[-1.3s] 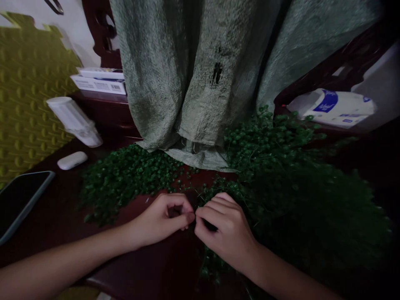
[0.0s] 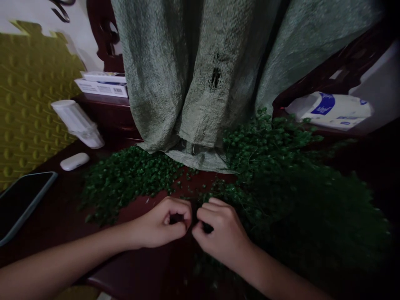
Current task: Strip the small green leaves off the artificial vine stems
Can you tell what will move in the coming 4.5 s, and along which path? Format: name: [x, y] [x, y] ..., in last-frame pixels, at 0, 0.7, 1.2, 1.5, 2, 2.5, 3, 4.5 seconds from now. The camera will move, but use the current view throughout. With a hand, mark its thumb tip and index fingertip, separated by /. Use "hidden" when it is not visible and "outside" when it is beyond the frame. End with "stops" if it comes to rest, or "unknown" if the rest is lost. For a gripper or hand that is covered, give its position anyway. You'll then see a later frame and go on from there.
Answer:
left hand: [185, 227]/[185, 236] [185, 192]/[188, 195] [169, 174]/[163, 160] [183, 207]/[187, 210] [187, 211]/[194, 212] [190, 216]/[193, 213] [194, 224]/[196, 219] [184, 234]/[187, 226]
right hand: [203, 219]/[204, 232] [199, 214]/[196, 213] [208, 220]/[195, 208] [202, 221]/[195, 219] [199, 220]/[194, 225] [197, 215]/[194, 221] [198, 218]/[198, 227] [201, 220]/[198, 231]

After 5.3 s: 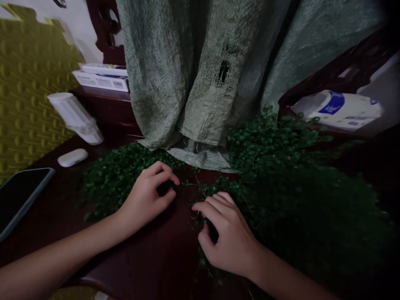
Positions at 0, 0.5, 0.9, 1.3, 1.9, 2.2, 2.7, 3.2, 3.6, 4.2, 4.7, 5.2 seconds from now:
thin artificial vine stem with small green leaves: [201, 227] [201, 224] [199, 224] [198, 226] [196, 231] [197, 236] [197, 240] [198, 237] [201, 230] [204, 225] [203, 225] [200, 226]
left hand: [171, 186]/[178, 186] [196, 220]/[198, 216] [187, 213]/[188, 221] [188, 214]/[188, 223] [185, 220]/[186, 230] [186, 225]/[183, 236] [185, 233]/[186, 239] [185, 225]/[183, 236] [188, 221]/[187, 229] [188, 226]/[191, 232] [189, 227]/[191, 233] [191, 221]/[194, 226]
right hand: [207, 226]/[192, 214] [204, 208]/[194, 207] [199, 220]/[192, 214] [196, 218]/[190, 219] [197, 222]/[189, 230] [197, 229]/[192, 238] [200, 236]/[194, 240] [199, 238]/[200, 243] [205, 216]/[198, 219] [217, 203]/[217, 209] [216, 203]/[206, 188] [209, 214]/[199, 211]

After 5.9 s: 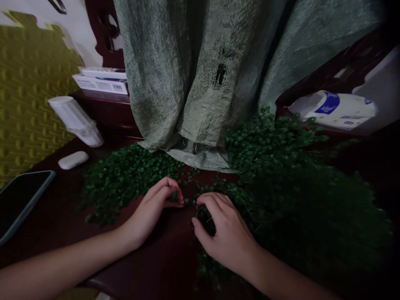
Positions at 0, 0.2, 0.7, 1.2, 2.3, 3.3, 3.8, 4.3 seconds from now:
thin artificial vine stem with small green leaves: [200, 222] [199, 220] [199, 223] [201, 226] [199, 232] stops
left hand: [176, 189]/[177, 195] [185, 194]/[185, 199] [194, 201]/[192, 206] [193, 213]/[191, 222] [187, 218]/[183, 224] [185, 220]/[184, 226] [184, 221]/[186, 224] [183, 219]/[186, 224]
right hand: [198, 219]/[195, 208] [194, 220]/[189, 203] [199, 213]/[193, 205] [201, 214]/[193, 215] [198, 220]/[185, 219] [196, 223]/[190, 219] [196, 224]/[193, 224] [195, 222]/[192, 221]

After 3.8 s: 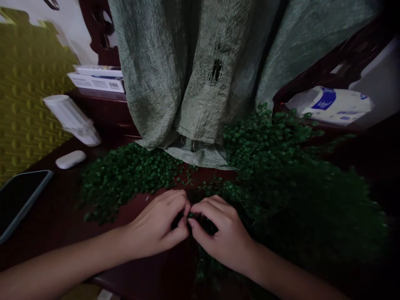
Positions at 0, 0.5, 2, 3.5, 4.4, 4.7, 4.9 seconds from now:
thin artificial vine stem with small green leaves: [196, 227] [196, 227] [197, 226] [198, 226] [197, 218] [190, 209] [195, 214]
left hand: [182, 217]/[185, 220] [181, 216]/[185, 219] [187, 210]/[184, 218] [187, 207]/[184, 214] [196, 211]/[195, 210] [194, 202]/[191, 199] [196, 206]/[196, 204]
right hand: [194, 220]/[192, 220] [193, 218]/[190, 217] [199, 214]/[186, 215] [194, 217]/[189, 216] [190, 175]/[180, 164] [187, 207]/[181, 200] [194, 208]/[187, 203]

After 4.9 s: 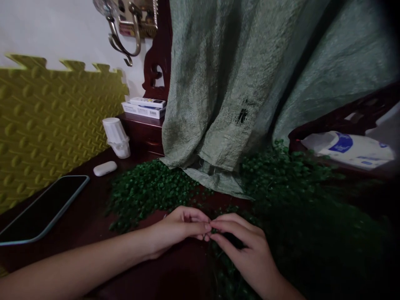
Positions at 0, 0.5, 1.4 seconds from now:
right hand: [214, 236]/[208, 229] [217, 232]/[212, 243] [219, 235]/[212, 243]

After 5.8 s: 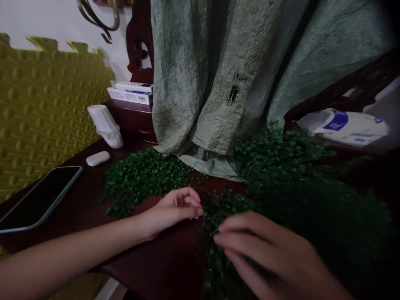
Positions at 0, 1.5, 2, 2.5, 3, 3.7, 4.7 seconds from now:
left hand: [208, 214]/[200, 207] [208, 216]/[197, 209] [206, 224]/[199, 216] [207, 218]/[199, 212] [206, 209]/[204, 205] [187, 196]/[197, 206] [202, 214]/[206, 219]
right hand: [222, 240]/[209, 234] [226, 205]/[218, 204] [218, 198]/[222, 210] [220, 199]/[215, 195] [209, 215]/[206, 208] [210, 215]/[203, 211] [208, 219]/[206, 210]

